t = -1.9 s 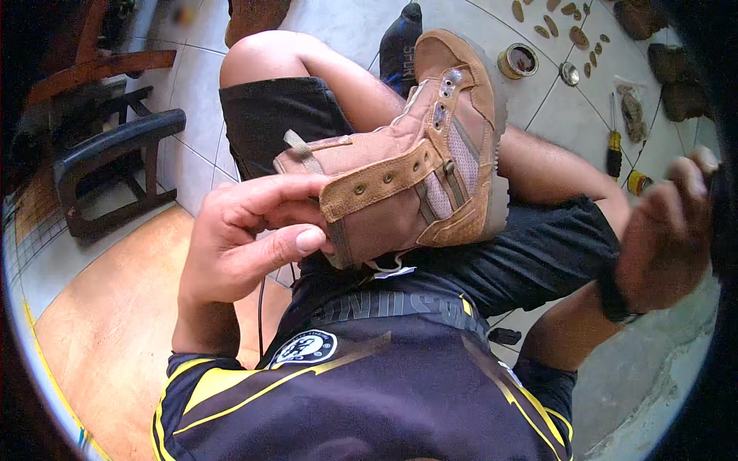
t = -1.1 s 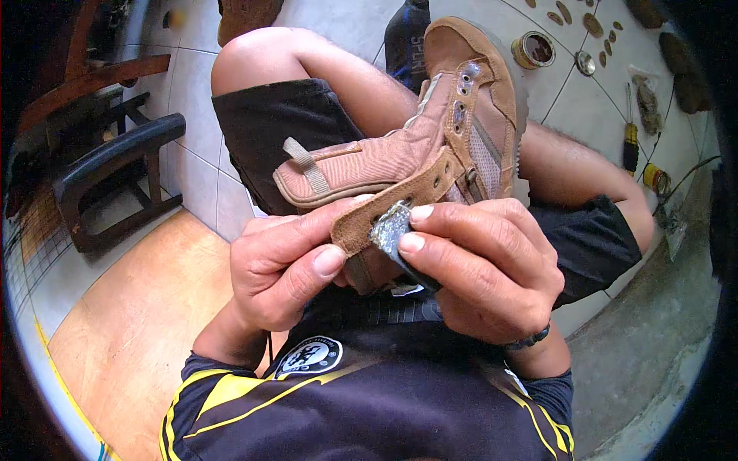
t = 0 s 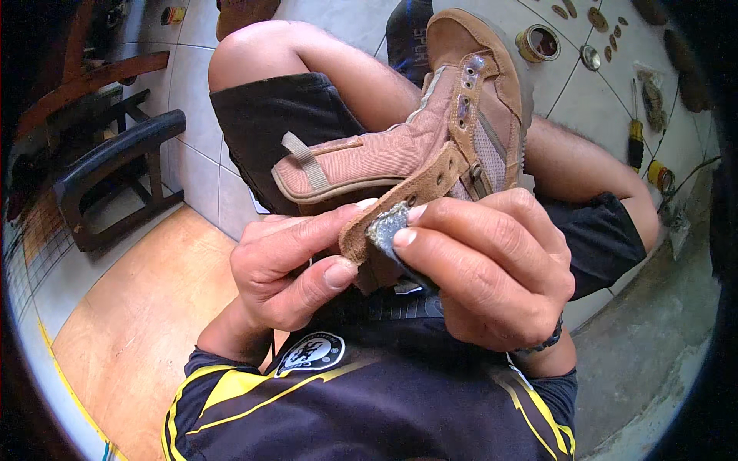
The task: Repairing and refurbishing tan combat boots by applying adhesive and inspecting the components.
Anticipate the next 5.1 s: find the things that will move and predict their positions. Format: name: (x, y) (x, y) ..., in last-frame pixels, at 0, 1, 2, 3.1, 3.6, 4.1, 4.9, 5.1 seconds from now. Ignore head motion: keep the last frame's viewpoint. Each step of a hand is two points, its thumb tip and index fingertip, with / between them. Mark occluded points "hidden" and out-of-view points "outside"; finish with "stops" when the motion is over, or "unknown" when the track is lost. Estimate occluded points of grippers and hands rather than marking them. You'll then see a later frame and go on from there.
tan combat boot: (436, 150) (435, 157) (430, 159) (437, 160) (438, 157) (442, 155) (444, 158) (448, 161)
black glue applicator: (394, 237) (394, 248) (394, 234) (395, 223) (389, 225) (439, 210) (563, 205) (626, 216)
left hand: (353, 269)/(365, 203) (370, 276)/(366, 207) (371, 270)/(364, 207) (343, 257)/(364, 202) (342, 261)/(364, 202) (335, 260)/(383, 186) (401, 307)/(425, 179) (412, 310)/(433, 168)
right hand: (440, 244)/(416, 229) (426, 263)/(412, 231) (432, 266)/(410, 236) (435, 269)/(416, 230) (430, 272)/(413, 234) (453, 221)/(453, 199) (573, 224)/(553, 178) (633, 236)/(623, 177)

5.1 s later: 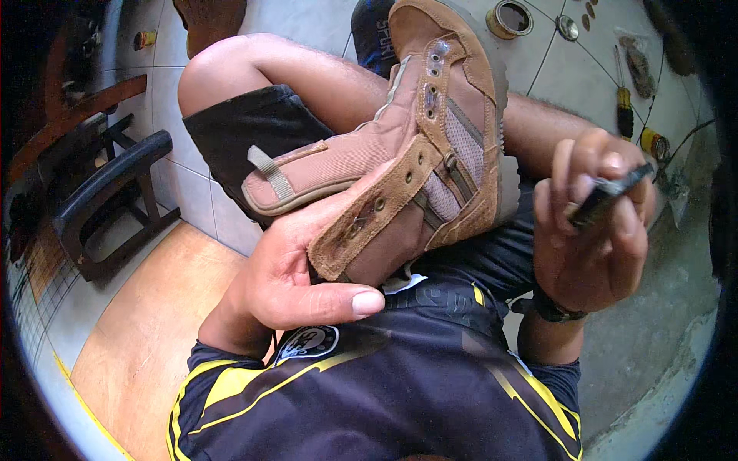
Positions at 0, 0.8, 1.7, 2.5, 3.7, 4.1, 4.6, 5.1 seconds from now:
tan combat boot: (406, 156) (403, 145) (395, 146) (400, 152) (394, 155) stops
black glue applicator: (609, 194) (417, 166) (415, 158) (561, 188) (434, 168) (443, 154) (443, 153) (437, 151)
left hand: (383, 313)/(396, 164) (374, 311)/(394, 176) (371, 298)/(393, 182) (355, 300)/(376, 178) (353, 296)/(363, 181) (356, 292)/(365, 177) (356, 289)/(358, 175) (358, 293)/(365, 178)
right hand: (620, 215)/(602, 151) (456, 179)/(440, 162) (458, 170)/(439, 153) (523, 201)/(539, 170) (438, 178)/(440, 156) (436, 175)/(442, 153) (443, 169)/(447, 145) (437, 168)/(438, 143)

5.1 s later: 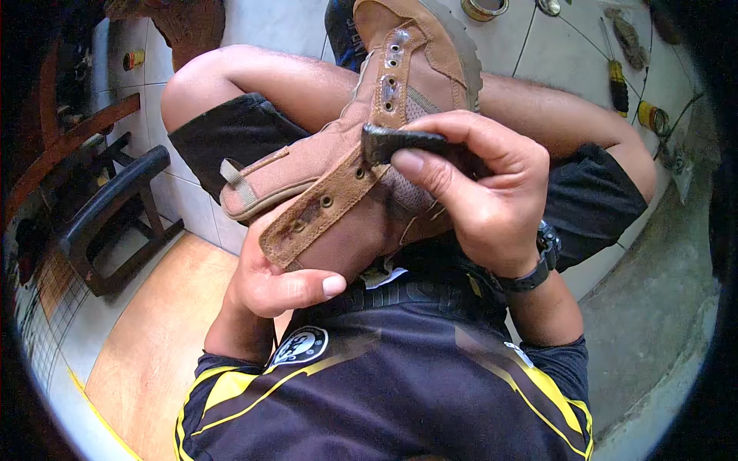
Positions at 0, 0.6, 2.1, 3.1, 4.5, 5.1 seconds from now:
tan combat boot: (360, 150) (354, 151) (360, 149) (383, 144) outside outside
black glue applicator: (404, 143) (396, 156) (406, 138) (579, 127) (669, 103) (641, 62)
right hand: (405, 160)/(403, 134) (398, 172)/(399, 147) (408, 153)/(407, 130) (564, 166)/(580, 108) (674, 118)/(669, 105) (649, 87)/(646, 73)

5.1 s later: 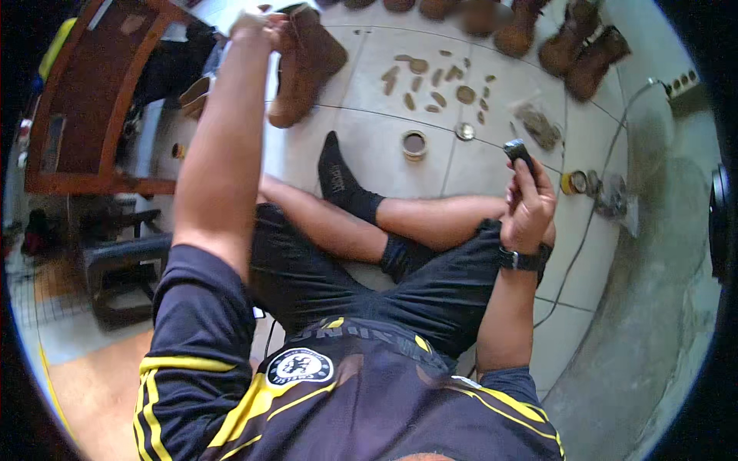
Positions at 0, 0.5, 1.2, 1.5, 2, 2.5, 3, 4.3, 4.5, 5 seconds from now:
tan combat boot: (306, 67) (323, 55) (323, 55) (325, 74) (332, 75) (327, 77) (319, 89) (313, 83) stops
black glue applicator: (518, 154) (519, 161) (526, 172) (510, 169) (503, 168) (504, 166) (419, 122) (396, 156) (432, 129) (479, 169)
left hand: (266, 15)/(276, 13) (365, 79)/(369, 66) (314, 105)/(312, 85) (311, 50)/(318, 23) (319, 35)/(316, 32) (309, 35)/(308, 36) (294, 44)/(297, 50) (238, 79)/(243, 77) (216, 87)/(223, 79) (254, 99)/(258, 83)
right hand: (526, 167)/(526, 159) (524, 170)/(525, 159) (530, 179)/(534, 167) (515, 174)/(520, 163) (508, 171)/(511, 162) (510, 171)/(512, 162) (425, 125)/(425, 116) (402, 157)/(405, 148) (437, 133)/(442, 124) (485, 177)/(486, 165)

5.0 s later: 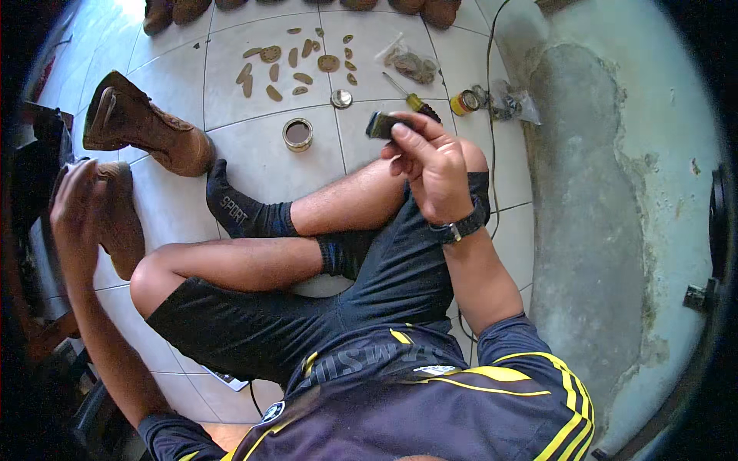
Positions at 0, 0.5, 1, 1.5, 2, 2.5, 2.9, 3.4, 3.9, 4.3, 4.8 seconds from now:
black glue applicator: (385, 126) (375, 164) (381, 146) (382, 146) (423, 109) (424, 52) (427, 48) (431, 49) (426, 52) (424, 52) (419, 57)
round metal tin lid: (341, 99) (341, 99) (341, 99) (341, 99) (341, 99) (327, 108) (313, 115) (295, 127) stops
left hand: (95, 186)/(89, 164) (285, 160)/(282, 132) (328, 190)/(324, 178) (328, 196)/(328, 180) (348, 193)/(349, 172) (348, 106)/(345, 89) (348, 112)/(344, 95) (308, 120)/(296, 112) (297, 144)/(285, 135) (293, 107)/(281, 105) (327, 107)/(302, 121)
right hand: (398, 131)/(389, 118) (384, 170)/(377, 155) (390, 147)/(382, 131) (394, 142)/(387, 131) (439, 113)/(436, 100) (438, 54)/(438, 48) (440, 52)/(438, 45) (445, 53)/(442, 45) (440, 54)/(437, 47) (439, 54)/(435, 48) (435, 59)/(430, 52)

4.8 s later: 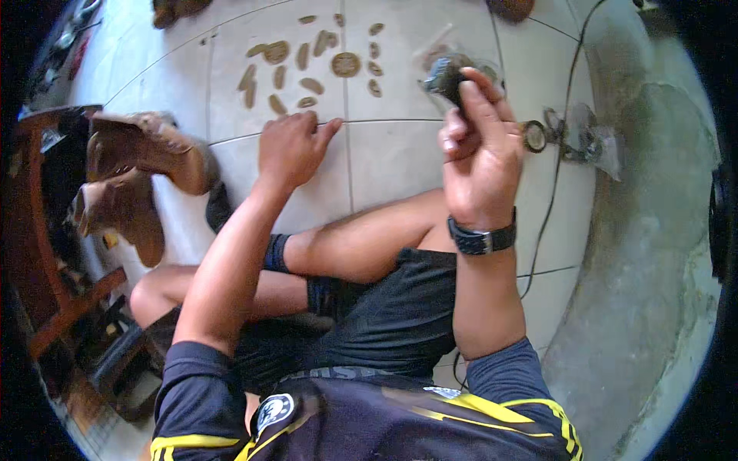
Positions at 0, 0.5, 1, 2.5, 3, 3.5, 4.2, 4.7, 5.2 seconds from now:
black glue applicator: (446, 81) (370, 80) (309, 148) (550, 180) hidden hidden hidden hidden hidden
left hand: (340, 124)/(313, 137) (340, 122)/(312, 137) (229, 125)/(233, 129) (331, 360)/(322, 346) (243, 423)/(222, 412) (216, 279)/(230, 224) (121, 264)/(124, 185) (148, 283)/(159, 192) (135, 326)/(111, 238)
right hand: (473, 87)/(468, 72) (391, 80)/(392, 70) (319, 145)/(315, 134) (537, 175)/(566, 168) (536, 181)/(543, 175) (419, 226)/(438, 156) (111, 334)/(82, 260) (33, 304)/(39, 133) (49, 315)/(52, 137)

